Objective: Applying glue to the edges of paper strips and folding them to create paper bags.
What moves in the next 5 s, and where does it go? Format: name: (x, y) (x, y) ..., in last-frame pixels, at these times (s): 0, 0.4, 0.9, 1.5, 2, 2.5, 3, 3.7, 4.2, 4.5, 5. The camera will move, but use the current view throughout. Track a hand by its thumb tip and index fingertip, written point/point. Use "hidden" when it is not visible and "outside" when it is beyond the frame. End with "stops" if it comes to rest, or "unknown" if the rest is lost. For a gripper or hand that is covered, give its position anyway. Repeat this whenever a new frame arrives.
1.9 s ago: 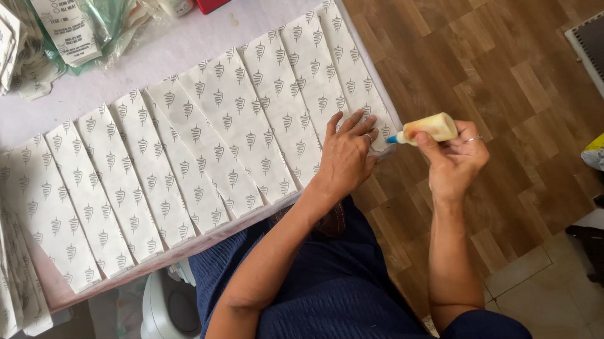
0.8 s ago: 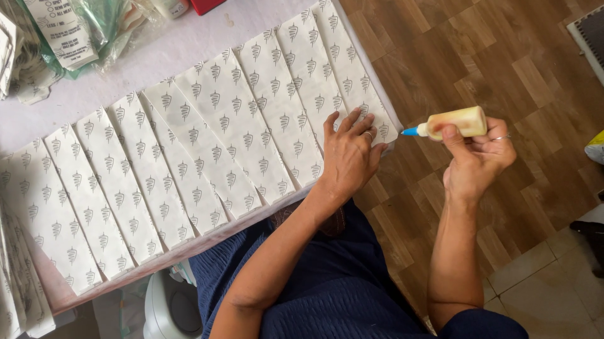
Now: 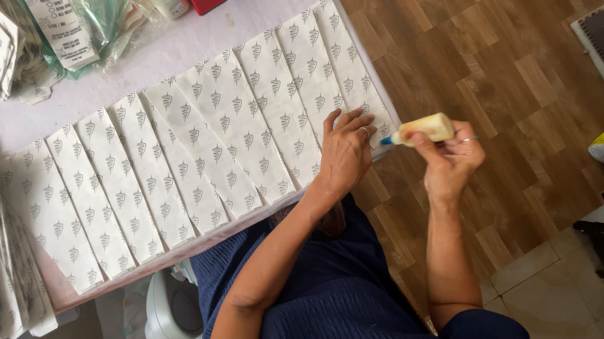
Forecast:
yellowish glue bottle with blue nozzle: (423, 130) (457, 122) (401, 141) (398, 145) (374, 153) (386, 150) (327, 171) (329, 171) (361, 158) (307, 178) (300, 184)
left hand: (366, 133)/(375, 133) (368, 131)/(376, 132) (351, 165)/(346, 151) (348, 167)/(345, 151) (328, 154)/(345, 153) (306, 168)/(307, 168) (311, 197)/(308, 171) (296, 173)/(308, 175) (271, 178)/(277, 176) (275, 205)/(268, 191) (276, 204)/(267, 190)
right hand: (415, 132)/(438, 125) (457, 123)/(477, 120) (397, 147)/(417, 136) (397, 152)/(413, 141) (373, 158)/(387, 146) (384, 154)/(402, 142) (326, 177)/(336, 164) (331, 177)/(342, 166) (365, 163)/(378, 150) (306, 185)/(314, 174) (298, 191)/(301, 178)

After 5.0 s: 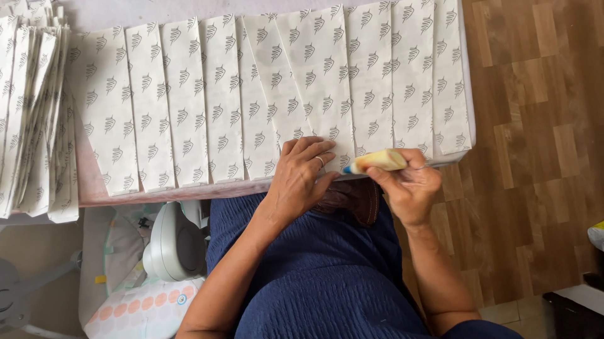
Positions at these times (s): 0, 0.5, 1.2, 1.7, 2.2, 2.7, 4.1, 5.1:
yellowish glue bottle with blue nozzle: (377, 161) (363, 162) (353, 158) (323, 160) (325, 162) (347, 155) (279, 164) (227, 168)
left hand: (336, 174)/(334, 157) (327, 158)/(333, 159) (299, 173)/(296, 164) (301, 180)/(296, 164) (290, 164)/(296, 165) (261, 162)/(265, 162) (243, 169)/(257, 170) (217, 192)/(214, 177)
right hand: (373, 167)/(381, 156) (361, 169)/(371, 159) (349, 164)/(362, 155) (323, 168)/(330, 156) (325, 168)/(334, 158) (346, 161)/(358, 150) (278, 171)/(285, 160) (226, 177)/(232, 163)

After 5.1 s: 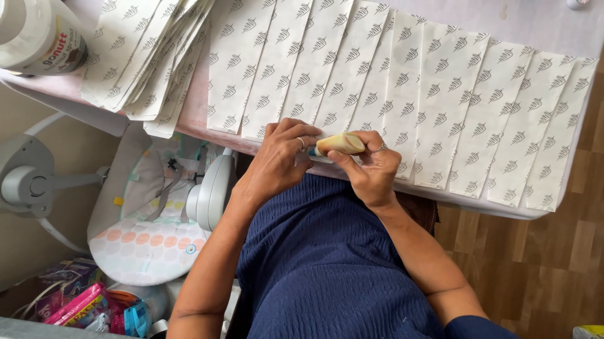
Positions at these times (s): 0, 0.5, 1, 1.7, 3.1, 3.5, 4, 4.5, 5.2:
yellowish glue bottle with blue nozzle: (340, 144) (364, 150) (371, 152) (306, 134) (306, 131) (262, 125) (286, 127) (282, 127) (239, 114)
left hand: (310, 163)/(316, 147) (318, 154)/(320, 146) (313, 146)/(321, 146) (278, 154)/(284, 138) (250, 131)/(247, 127) (237, 148)/(246, 131) (246, 142)/(248, 127) (233, 128)/(246, 128) (207, 131)/(207, 115)
right hand: (334, 151)/(347, 141) (360, 155)/(372, 146) (369, 157)/(380, 146) (301, 140)/(312, 129) (291, 138)/(305, 125) (256, 132)/(265, 120) (273, 134)/(284, 124) (273, 135)/(283, 123) (231, 122)/(240, 110)

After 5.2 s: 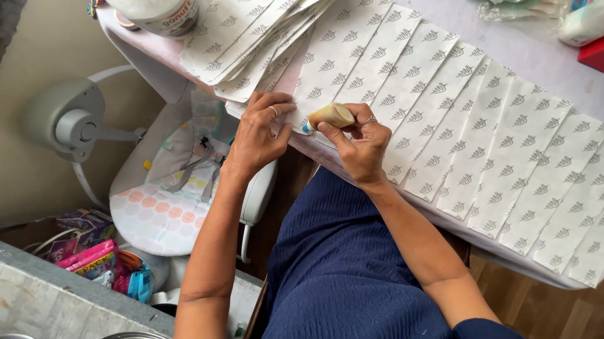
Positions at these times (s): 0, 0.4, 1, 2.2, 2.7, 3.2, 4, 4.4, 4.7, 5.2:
yellowish glue bottle with blue nozzle: (329, 117) (323, 115) (313, 110) (560, 56) (564, 61) stops
white patterned paper strip: (593, 245) (593, 245) (593, 245) (593, 245) (593, 245) outside outside outside outside outside
left hand: (290, 125)/(296, 110) (284, 131)/(295, 110) (282, 120)/(294, 110) (349, 129)/(366, 125) (576, 241)/(593, 228) (595, 287)/outside (587, 275)/(568, 273) (563, 271)/(575, 267) (562, 265)/(576, 262) (560, 269)/(578, 262)
right hand: (323, 123)/(336, 114) (311, 121)/(324, 110) (309, 117)/(320, 107) (568, 61)/(561, 31) outside outside outside outside outside outside

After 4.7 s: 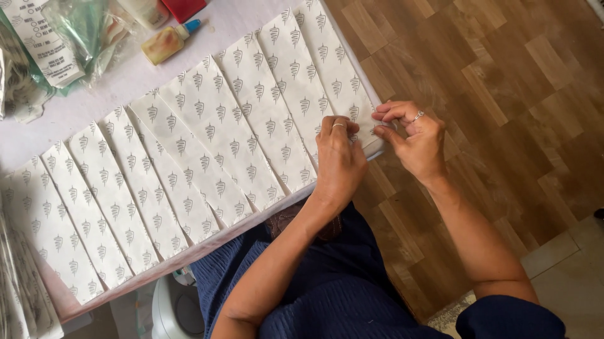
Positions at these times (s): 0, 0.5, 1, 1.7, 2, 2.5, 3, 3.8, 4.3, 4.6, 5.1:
left hand: (357, 145)/(355, 137) (363, 147)/(359, 133) (335, 164)/(343, 151) (332, 175)/(327, 178) (330, 169)/(325, 172) (323, 174)/(324, 167) (326, 171)/(324, 165) (297, 196)/(287, 188) (293, 188)/(289, 193) (295, 189)/(285, 187) (299, 183)/(286, 184)
right hand: (374, 127)/(384, 123) (377, 127)/(382, 121) (359, 149)/(358, 138) (348, 161)/(348, 161) (340, 158)/(351, 159) (339, 153)/(346, 150) (339, 153)/(344, 149) (308, 184)/(299, 179) (306, 179)/(311, 183) (301, 179)/(307, 176) (300, 177)/(307, 174)

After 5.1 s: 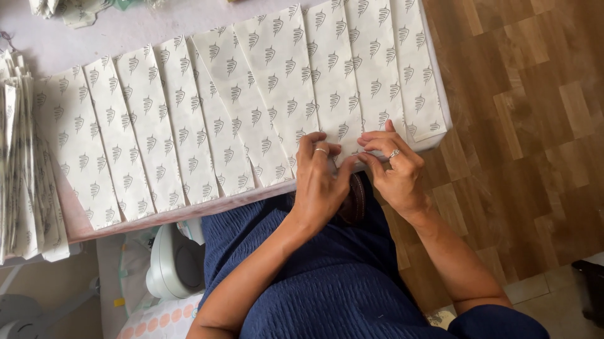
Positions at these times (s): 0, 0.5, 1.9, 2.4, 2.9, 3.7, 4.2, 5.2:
left hand: (351, 158)/(338, 157) (337, 160)/(338, 158) (299, 170)/(295, 170) (300, 172)/(294, 172) (300, 168)/(298, 177) (294, 173)/(290, 170) (300, 170)/(292, 170) (269, 190)/(259, 181)
right hand: (355, 153)/(364, 151) (351, 154)/(361, 148) (312, 166)/(319, 160) (313, 168)/(317, 167) (315, 164)/(322, 168) (316, 161)/(319, 159) (315, 164)/(316, 160) (288, 184)/(282, 172)

